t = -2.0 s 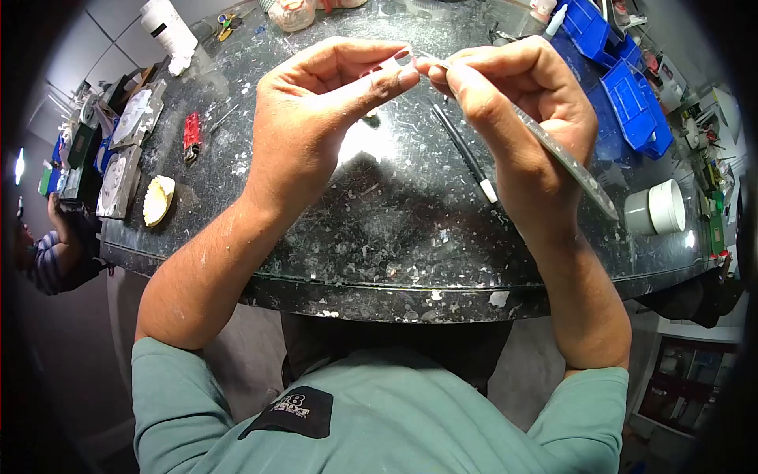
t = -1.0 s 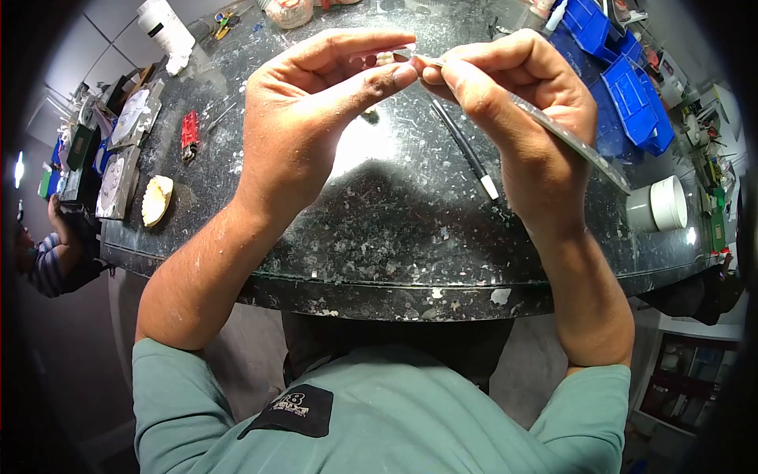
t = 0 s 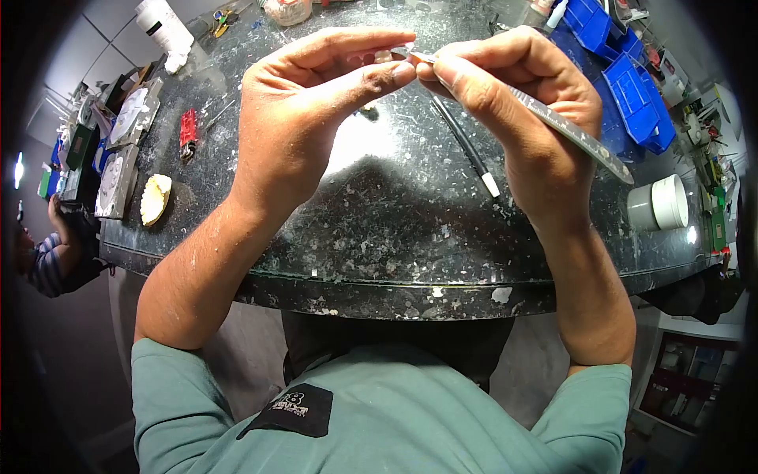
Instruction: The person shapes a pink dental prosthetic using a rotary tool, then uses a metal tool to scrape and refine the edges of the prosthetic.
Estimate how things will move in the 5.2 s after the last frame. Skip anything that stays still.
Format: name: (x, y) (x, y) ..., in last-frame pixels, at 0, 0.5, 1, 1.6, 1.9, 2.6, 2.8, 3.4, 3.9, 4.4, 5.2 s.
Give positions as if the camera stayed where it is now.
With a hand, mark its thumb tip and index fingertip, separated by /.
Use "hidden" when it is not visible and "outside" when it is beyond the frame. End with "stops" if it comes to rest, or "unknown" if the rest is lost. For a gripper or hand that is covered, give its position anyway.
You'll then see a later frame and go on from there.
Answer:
small pink dental prosthetic: (383, 56) (383, 52) (395, 62) (405, 64) (381, 44) (382, 34) (389, 40) (385, 32) (389, 33) (393, 39) (401, 46)
flat-handled metal scalpel: (535, 108) (536, 112) (526, 113) (534, 103) (542, 93) (539, 86) (517, 108) (509, 116) (509, 116) (522, 114) (522, 121)
left hand: (395, 74)/(403, 36) (396, 74)/(402, 38) (409, 87)/(415, 47) (406, 87)/(423, 45) (407, 70)/(413, 36) (387, 53)/(403, 26) (393, 64)/(403, 32) (389, 61)/(403, 12) (377, 67)/(397, 9) (398, 72)/(424, 17) (405, 69)/(417, 38)
right hand: (463, 77)/(459, 63) (481, 64)/(473, 61) (445, 71)/(439, 65) (446, 71)/(431, 70) (468, 49)/(451, 58) (479, 58)/(474, 25) (465, 83)/(477, 29) (450, 87)/(454, 60) (450, 89)/(457, 65) (450, 92)/(450, 68) (450, 89)/(449, 68)

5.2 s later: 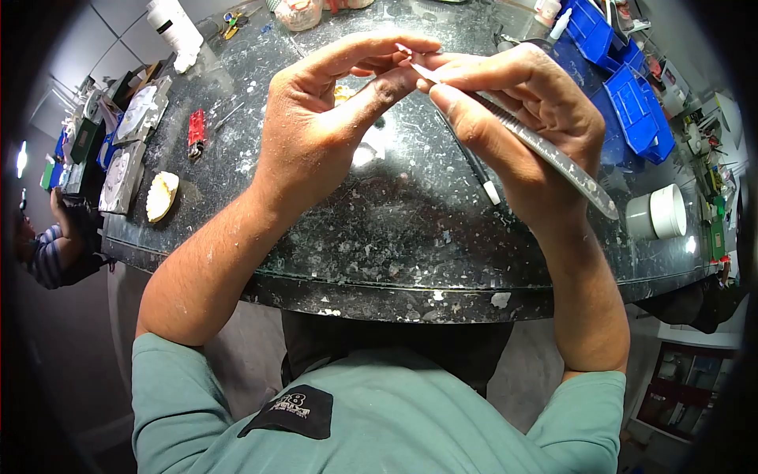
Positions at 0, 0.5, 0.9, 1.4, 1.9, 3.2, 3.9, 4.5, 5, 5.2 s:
flat-handled metal scalpel: (522, 132) (525, 136) (523, 139) (509, 137) (579, 144) (517, 126) (522, 129) (517, 129) (499, 135) (503, 136)
left hand: (415, 80)/(426, 50) (415, 82)/(416, 48) (418, 86)/(417, 53) (402, 71)/(400, 40) (369, 60)/(399, 37) (398, 60)/(419, 55) (407, 79)/(415, 58) (401, 74)/(410, 54) (406, 82)/(401, 53) (407, 82)/(404, 53)
right hand: (456, 101)/(456, 80) (455, 95)/(457, 82) (455, 95)/(460, 78) (454, 101)/(464, 69) (531, 51)/(478, 7) (461, 91)/(461, 69) (457, 94)/(457, 75) (457, 90)/(461, 68) (456, 96)/(452, 86) (456, 99)/(454, 91)

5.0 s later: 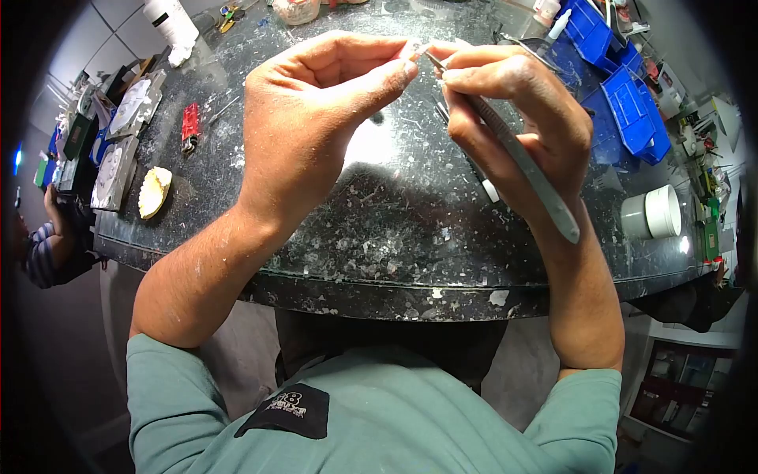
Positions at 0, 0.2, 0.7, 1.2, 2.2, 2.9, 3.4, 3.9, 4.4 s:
flat-handled metal scalpel: (503, 133) (507, 134) (523, 130) (509, 131) (541, 137) (510, 135) (518, 135) (524, 126) (524, 127)
right hand: (460, 93)/(457, 82) (459, 95)/(459, 88) (460, 99)/(466, 85) (459, 93)/(460, 80) (473, 87)/(478, 67) (458, 96)/(460, 80) (454, 97)/(458, 89) (463, 94)/(472, 70) (460, 95)/(467, 66)

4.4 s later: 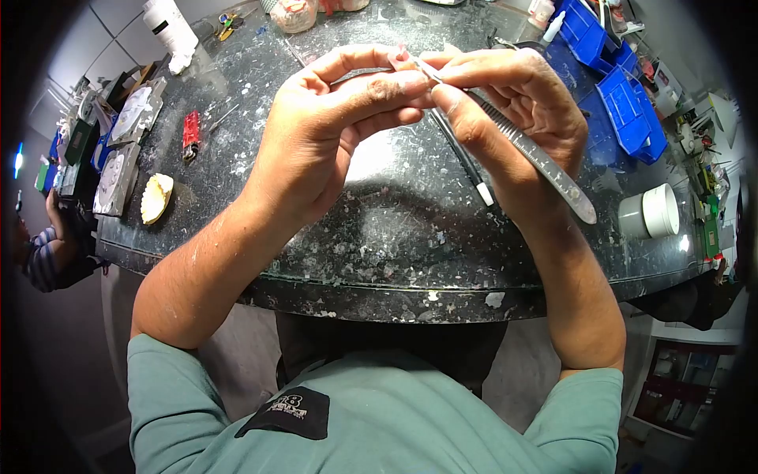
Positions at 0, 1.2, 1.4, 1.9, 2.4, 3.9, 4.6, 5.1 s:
small pink dental prosthetic: (402, 60) (417, 53) (418, 54) (417, 59) (413, 61) (410, 69) (410, 63) (426, 72)
flat-handled metal scalpel: (512, 132) (534, 116) (522, 127) (512, 136) (508, 143) (498, 154) (506, 155) (498, 144)
left hand: (398, 77)/(404, 57) (394, 72)/(417, 54) (394, 73)/(417, 55) (400, 79)/(416, 58) (408, 82)/(411, 54) (406, 93)/(402, 61) (407, 94)/(401, 66) (423, 100)/(418, 69)
right hand: (449, 102)/(454, 74) (478, 82)/(481, 57) (464, 93)/(477, 63) (460, 99)/(462, 83) (456, 100)/(466, 83) (446, 108)/(449, 94) (448, 109)/(463, 88) (452, 89)/(461, 64)

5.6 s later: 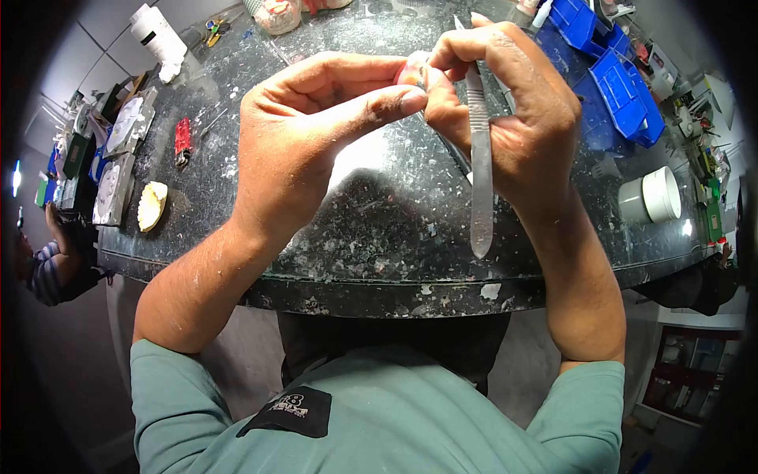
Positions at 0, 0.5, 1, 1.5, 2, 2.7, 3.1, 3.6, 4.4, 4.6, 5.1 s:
small pink dental prosthetic: (415, 70) (401, 60) (373, 46) (367, 52) (369, 55) (371, 58) (375, 59) (375, 56) (375, 46) (392, 53) (379, 40)
flat-handled metal scalpel: (480, 130) (509, 66) (487, 114) (488, 119) (492, 120) (497, 122) (500, 121) (497, 118) (526, 102) (511, 109) (502, 111)
left hand: (407, 103)/(404, 66) (384, 79)/(396, 50) (364, 74)/(365, 35) (358, 77)/(356, 42) (365, 79)/(359, 46) (369, 81)/(362, 52) (368, 81)/(364, 49) (369, 82)/(368, 43) (353, 57)/(369, 29) (347, 60)/(358, 40) (353, 56)/(375, 28)
right hand: (423, 81)/(440, 56) (543, 49)/outside (437, 82)/(448, 54) (423, 87)/(435, 61) unknown

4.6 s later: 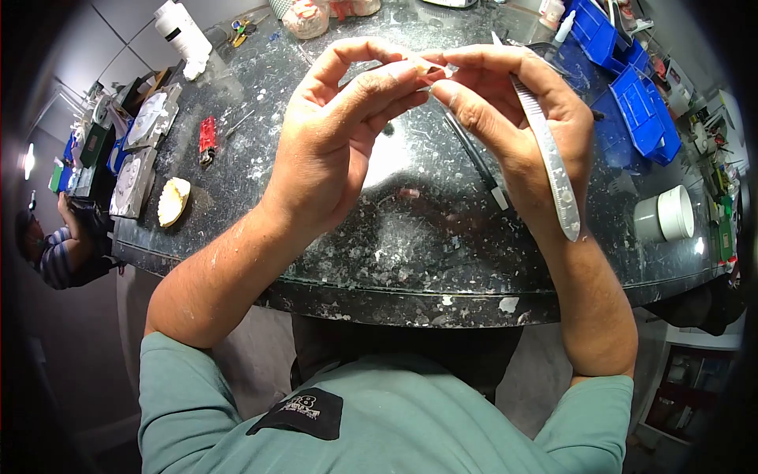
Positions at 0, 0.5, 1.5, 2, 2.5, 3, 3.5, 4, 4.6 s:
small pink dental prosthetic: (431, 69) (418, 55) (409, 67) (414, 78) (390, 36) (435, 79) (437, 86) (426, 81) (421, 72)
flat-handled metal scalpel: (541, 130) (533, 132) (515, 136) (531, 127) (565, 103) (551, 125) (509, 129) (553, 100) (528, 128)
left hand: (388, 73)/(398, 53) (394, 69)/(413, 42) (365, 57)/(407, 46) (377, 64)/(411, 49) (346, 45)/(379, 22) (428, 100)/(433, 46) (426, 93)/(437, 79) (414, 74)/(424, 56) (405, 76)/(419, 53)
right hand: (451, 96)/(452, 61) (538, 59)/(480, 31) (459, 120)/(455, 98) (465, 121)/(456, 103) (510, 53)/(485, 33) (468, 85)/(465, 66) (462, 93)/(461, 76) (537, 54)/(493, 31) (470, 99)/(474, 84)

